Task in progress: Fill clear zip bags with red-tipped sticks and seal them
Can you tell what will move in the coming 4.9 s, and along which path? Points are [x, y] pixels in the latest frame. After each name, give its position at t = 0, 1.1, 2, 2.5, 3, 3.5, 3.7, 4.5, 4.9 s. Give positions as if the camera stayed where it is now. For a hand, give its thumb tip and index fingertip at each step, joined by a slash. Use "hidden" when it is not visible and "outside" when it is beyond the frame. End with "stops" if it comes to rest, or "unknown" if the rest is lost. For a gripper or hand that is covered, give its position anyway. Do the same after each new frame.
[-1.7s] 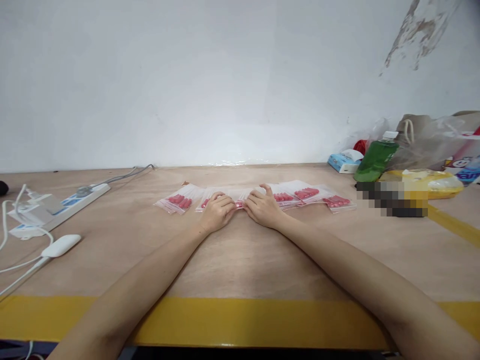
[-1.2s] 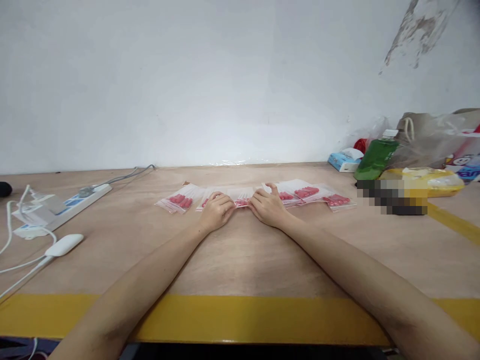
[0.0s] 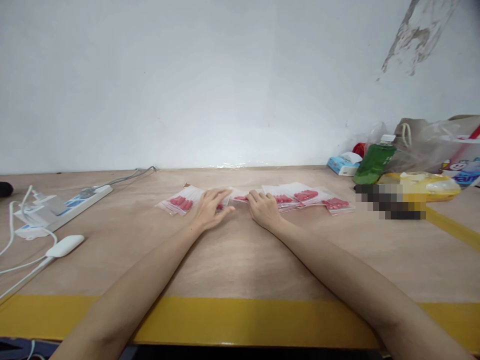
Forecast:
clear zip bag of red-tipped sticks: [244, 196] [303, 193] [324, 195] stops
clear zip bag of red-tipped sticks: [185, 199] [185, 189] [246, 201] stops
left hand: [231, 204]/[232, 196] [177, 186]/[179, 183] [234, 213]/[238, 212] [233, 213]/[237, 215] [235, 214]/[237, 213] [234, 214]/[235, 214] [233, 213]/[233, 215] stops
right hand: [250, 203]/[248, 201] [303, 200]/[305, 194] [261, 206]/[261, 208] [262, 207]/[261, 211] [259, 209]/[259, 209] [258, 210]/[260, 211] [259, 208]/[262, 213] [240, 210]/[240, 213] [240, 210]/[242, 214]

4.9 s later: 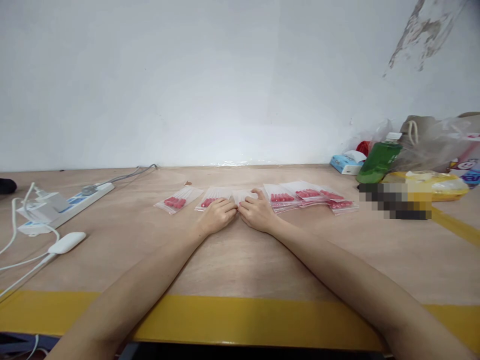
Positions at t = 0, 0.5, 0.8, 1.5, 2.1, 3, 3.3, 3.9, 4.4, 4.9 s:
left hand: [236, 210]/[234, 216] [235, 210]/[239, 210] [237, 211]/[238, 212] [238, 211]/[239, 211] [240, 210]/[243, 210] [238, 208]/[240, 209] [241, 209]/[245, 205] [246, 209]/[248, 211] [238, 208]/[240, 210] [228, 205]/[230, 211]
right hand: [242, 208]/[243, 212] [242, 208]/[242, 208] [242, 209]/[242, 209] [245, 208]/[248, 210] [245, 209]/[247, 209] [256, 211]/[258, 210] [255, 208]/[256, 209] [252, 208]/[252, 209] [258, 206]/[258, 208] [263, 205]/[263, 208]

